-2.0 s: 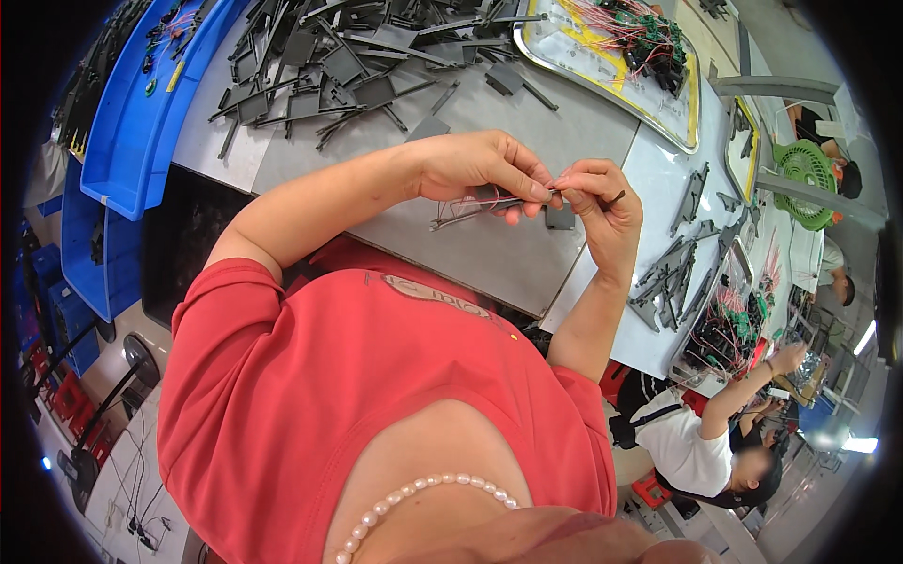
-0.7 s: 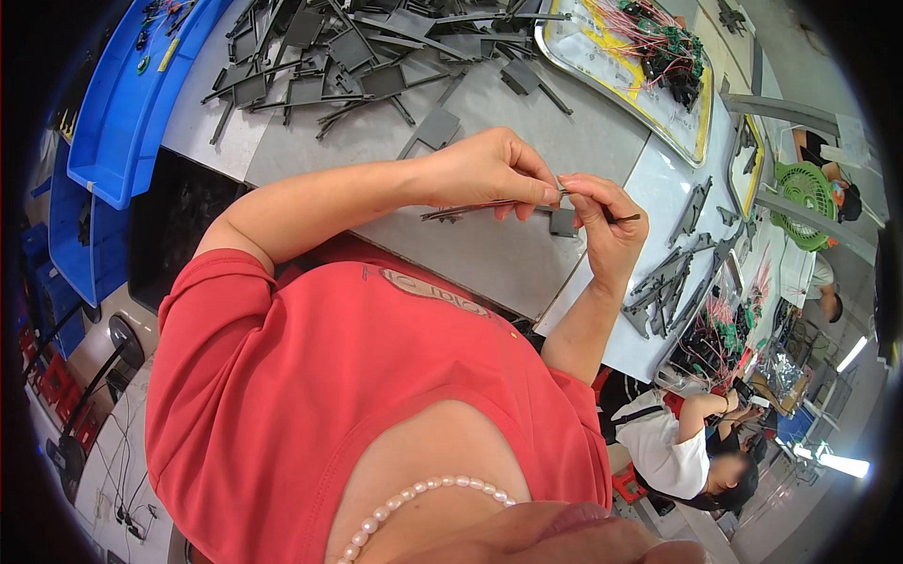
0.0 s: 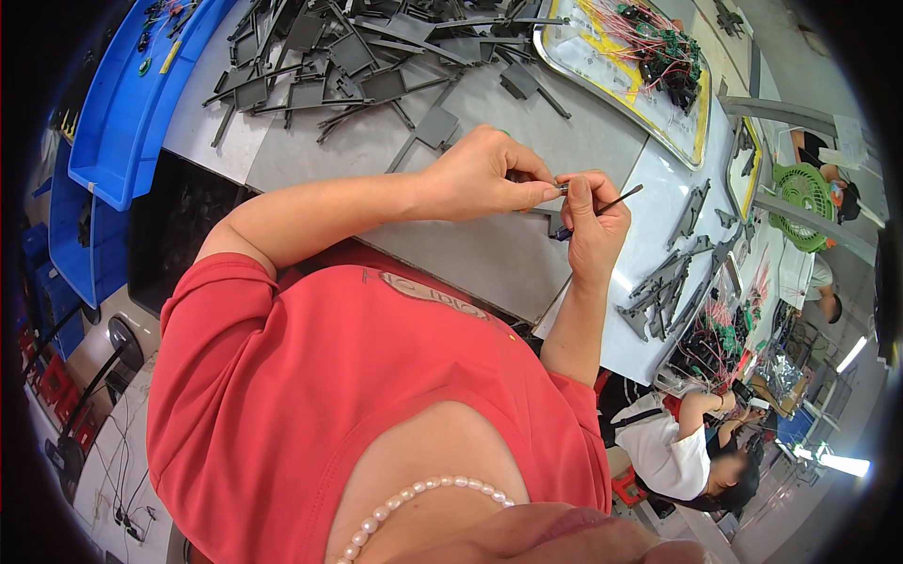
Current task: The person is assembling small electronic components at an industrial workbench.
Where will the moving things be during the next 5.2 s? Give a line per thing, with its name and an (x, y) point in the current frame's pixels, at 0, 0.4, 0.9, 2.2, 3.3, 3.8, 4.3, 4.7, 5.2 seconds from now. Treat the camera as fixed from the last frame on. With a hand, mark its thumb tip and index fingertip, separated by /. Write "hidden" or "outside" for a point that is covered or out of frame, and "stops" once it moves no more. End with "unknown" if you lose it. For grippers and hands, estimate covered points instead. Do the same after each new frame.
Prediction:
gray plastic rail with square tab: (519, 179) (520, 185) (520, 155) (516, 149) (543, 163) stops
wire harness with green circuit board: (559, 188) (501, 135) (475, 205) (475, 203) (483, 208) (520, 168) stops
blue-handled screwdriver: (598, 211) (594, 210) (575, 184) (561, 171) (597, 202) stops
left hand: (548, 194)/(541, 197) (544, 191)/(536, 186) (552, 165)/(553, 161) (544, 159)/(546, 154) (556, 186)/(552, 179) (556, 184)/(550, 172) (549, 183)/(548, 171) (548, 184)/(544, 170) (548, 183)/(537, 172)
right hand: (575, 178)/(563, 183) (567, 174)/(562, 173) (576, 177)/(574, 145) (556, 172)/(567, 137) (606, 172)/(599, 148) (582, 170)/(571, 159) (577, 171)/(572, 157) (582, 171)/(580, 156) (570, 174)/(578, 157)

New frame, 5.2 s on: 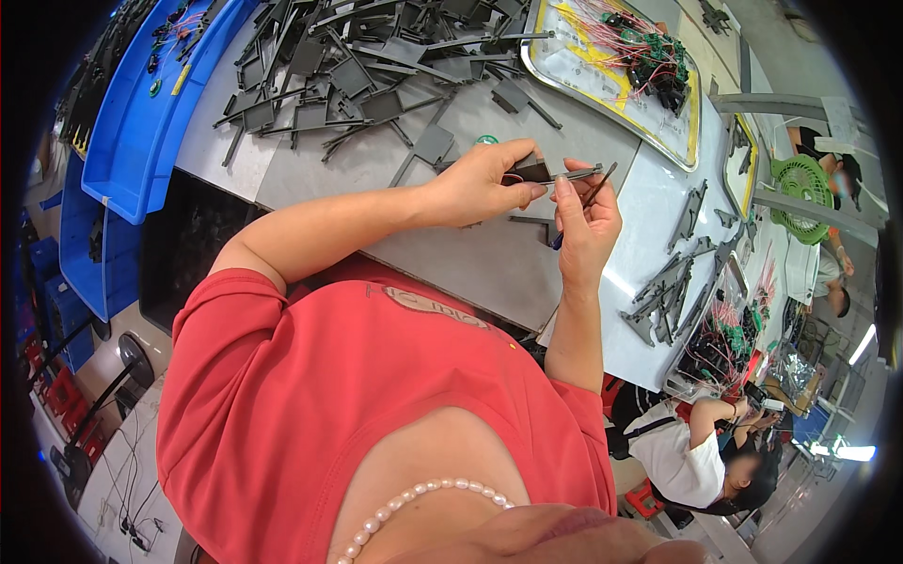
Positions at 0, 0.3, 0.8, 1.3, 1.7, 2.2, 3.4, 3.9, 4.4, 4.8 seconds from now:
gray plastic rail with square tab: (535, 172) (535, 172) (533, 169) (532, 169) (533, 169) (527, 146) (535, 156) (520, 123) (556, 123) (563, 135)
wire harness with green circuit board: (514, 178) (513, 178) (512, 176) (510, 177) (513, 175) (507, 154) (474, 126) (501, 162) (535, 160) (542, 147)
blue-handled screwdriver: (586, 204) (585, 205) (585, 204) (580, 202) (584, 203) (559, 211) (545, 224) (556, 192) (581, 194) (594, 201)
left hand: (541, 192)/(530, 182) (541, 191)/(532, 180) (540, 191)/(536, 181) (540, 189)/(532, 183) (544, 187)/(536, 184) (535, 160)/(545, 146) (528, 169)/(530, 154) (528, 134)/(533, 123) (544, 139)/(548, 105) (532, 153)/(527, 142)
right hand: (562, 181)/(570, 165) (559, 183)/(570, 165) (559, 185)/(570, 163) (558, 185)/(565, 167) (559, 185)/(567, 164) (567, 179)/(559, 149) (546, 188)/(535, 162) (541, 177)/(528, 168) (553, 174)/(550, 161) (567, 180)/(569, 175)

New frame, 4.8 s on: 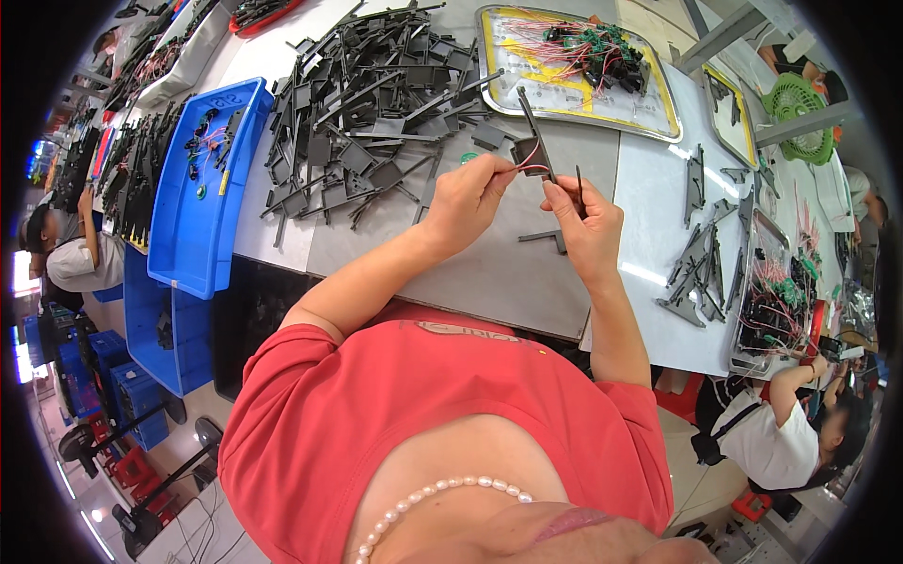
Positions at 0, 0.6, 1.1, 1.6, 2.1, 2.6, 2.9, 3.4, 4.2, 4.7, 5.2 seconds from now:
gray plastic rail with square tab: (532, 152) (526, 169) (514, 183) (497, 182) (502, 185) (492, 176) (492, 166) stops
wire harness with green circuit board: (519, 169) (511, 192) (503, 217) (496, 221) (498, 224) (496, 225) (510, 214) (509, 205) (513, 197) stops
blue-handled screwdriver: (580, 199) (577, 203) (660, 181) (701, 172) (699, 178) (733, 200) (601, 202) (590, 208) stops
gray angular plastic cover: (694, 183) (694, 183) (694, 183) (694, 183) (689, 194) (690, 164) (523, 180) (483, 173) stops
left hand: (513, 176)/(506, 169) (504, 180)/(508, 137) (514, 155)/(529, 172) (501, 159)/(512, 174) (510, 169)/(518, 179) (508, 171)/(512, 176) (511, 183)/(509, 164) (508, 177)/(511, 166) stops
right hand: (549, 188)/(552, 185) (556, 201)/(552, 197) (582, 191)/(579, 186) (693, 171)/(703, 172) (683, 191)/(695, 190) (730, 160)/(728, 155) (580, 168)/(583, 159) (554, 187)/(555, 178) (562, 187)/(566, 184) unknown

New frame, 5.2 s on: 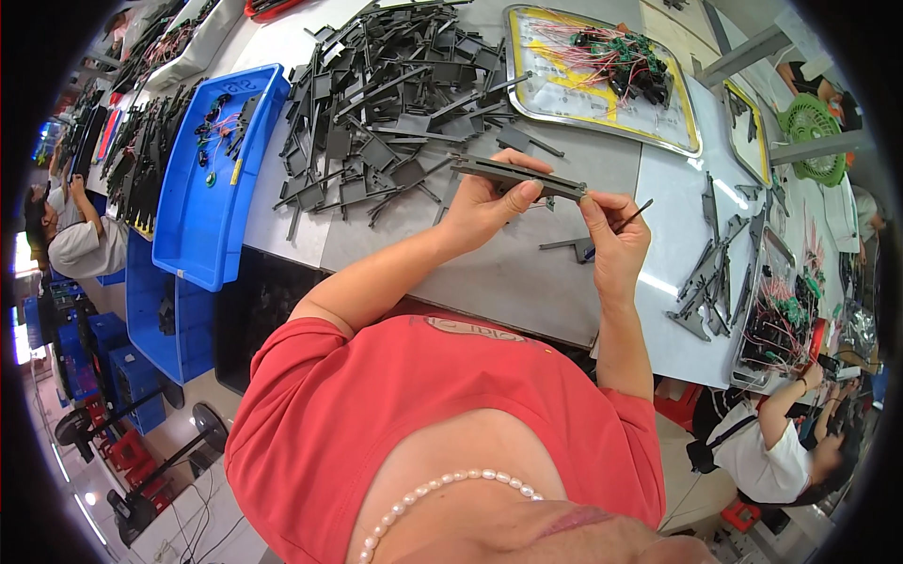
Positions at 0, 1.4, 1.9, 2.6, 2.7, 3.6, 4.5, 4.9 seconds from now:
gray plastic rail with square tab: (518, 172) (519, 175) (513, 170) (536, 219) (537, 219) (535, 221) (554, 245) (570, 218)
wire harness with green circuit board: (543, 203) (542, 207) (540, 204) (501, 187) (502, 186) (492, 184) (506, 194) (513, 186)
blue-handled screwdriver: (618, 228) (611, 223) (609, 226) (555, 239) (554, 238) hidden (576, 220) (598, 217)
gray angular plastic cover: (515, 180) (515, 181) (509, 179) (536, 219) (536, 219) (535, 221) (552, 246) (561, 216)
left hand: (540, 187)/(547, 173) (541, 192)/(547, 181) (539, 190)/(546, 180) (544, 245)/(551, 239) (544, 247)/(549, 242) (551, 240)/(553, 229) (564, 259)/(565, 234) (566, 231)/(553, 225)
right hand: (585, 200)/(590, 197) (575, 206)/(575, 193) (573, 207)/(573, 195) (530, 226)/(539, 207) (531, 228)/(538, 208) (530, 227)/(547, 212) (558, 215)/(564, 214) (588, 182)/(560, 186)

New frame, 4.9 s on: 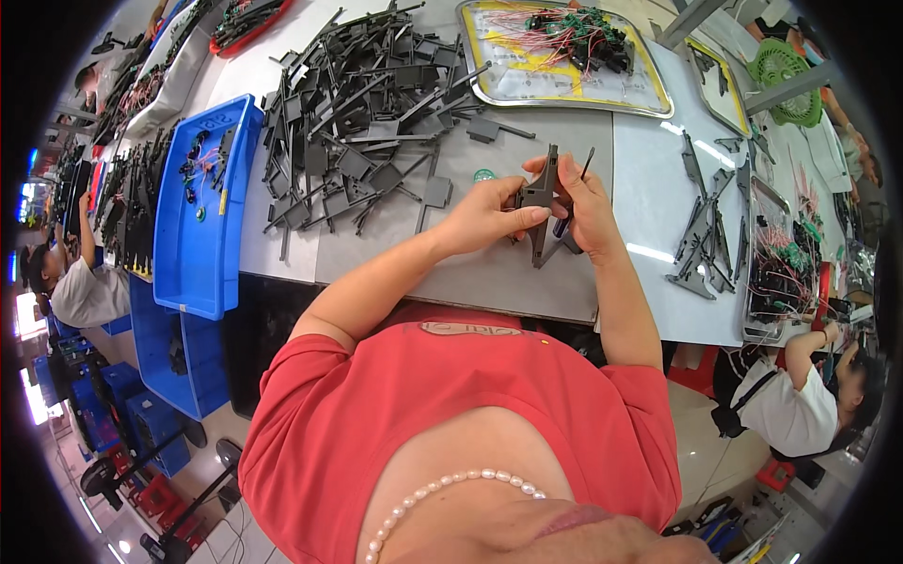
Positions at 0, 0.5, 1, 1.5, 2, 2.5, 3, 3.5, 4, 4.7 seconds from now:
gray plastic rail with square tab: (547, 197) (551, 200) (532, 168) (482, 175) (485, 175) (477, 155) (188, 63) (239, 117) (228, 142) (228, 142)
wire harness with green circuit board: (487, 176) (512, 224) (487, 217) (460, 213) (463, 217) (482, 165) (302, 149) (209, 155) stops
blue-handled screwdriver: (576, 192) (576, 200) (565, 207) (522, 212) (541, 212) (542, 190) (550, 184) (551, 182) (606, 211) (572, 176)
gray angular plastic cover: (539, 197) (546, 200) (528, 169) (480, 175) (483, 175) (477, 155) (186, 64) (239, 117) (227, 142) (227, 142)
left hand: (546, 211)/(534, 208) (526, 193)/(526, 208) (515, 177)/(507, 198) (471, 131)/(478, 113) (469, 133)/(478, 124) (477, 130)/(480, 117) (227, 50)/(205, 43) (248, 119)/(226, 112) outside outside
right hand: (558, 159)/(532, 168) (560, 161)/(544, 174) (536, 182)/(527, 187) (509, 213)/(501, 195) (514, 212)/(510, 204) (519, 188)/(517, 175) (537, 170)/(524, 176) (544, 164)/(525, 166) (563, 155)/(538, 163) (570, 159)/(546, 168)

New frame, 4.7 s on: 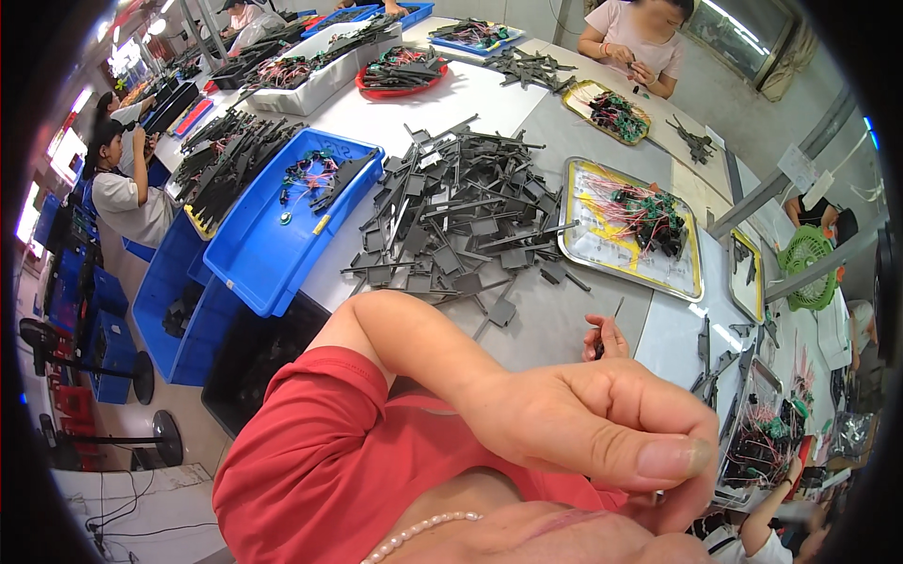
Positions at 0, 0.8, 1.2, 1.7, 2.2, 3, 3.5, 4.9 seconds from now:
blue-handled screwdriver: (607, 331) (612, 333) (626, 329) (620, 338) (627, 316) (653, 192) (625, 356) (661, 356)
gray plastic rail with square tab: hidden hidden hidden (512, 240) (525, 229) (547, 272) (568, 305) (625, 312)
wire harness with green circuit board: hidden hidden hidden hidden hidden (607, 201) (556, 322) (559, 355)
left hand: (675, 459)/(672, 531) outside outside (509, 244)/(508, 234) (511, 192)/(533, 221) (544, 249)/(547, 255) (578, 281)/(574, 288) (647, 288)/(661, 293)
right hand: (610, 317)/(589, 319) (627, 309)/(603, 299) (644, 305)/(617, 300) (633, 312)/(609, 311) (613, 307)/(599, 310) (622, 211)/(635, 209) (602, 346)/(601, 344) (632, 348)/(634, 336)

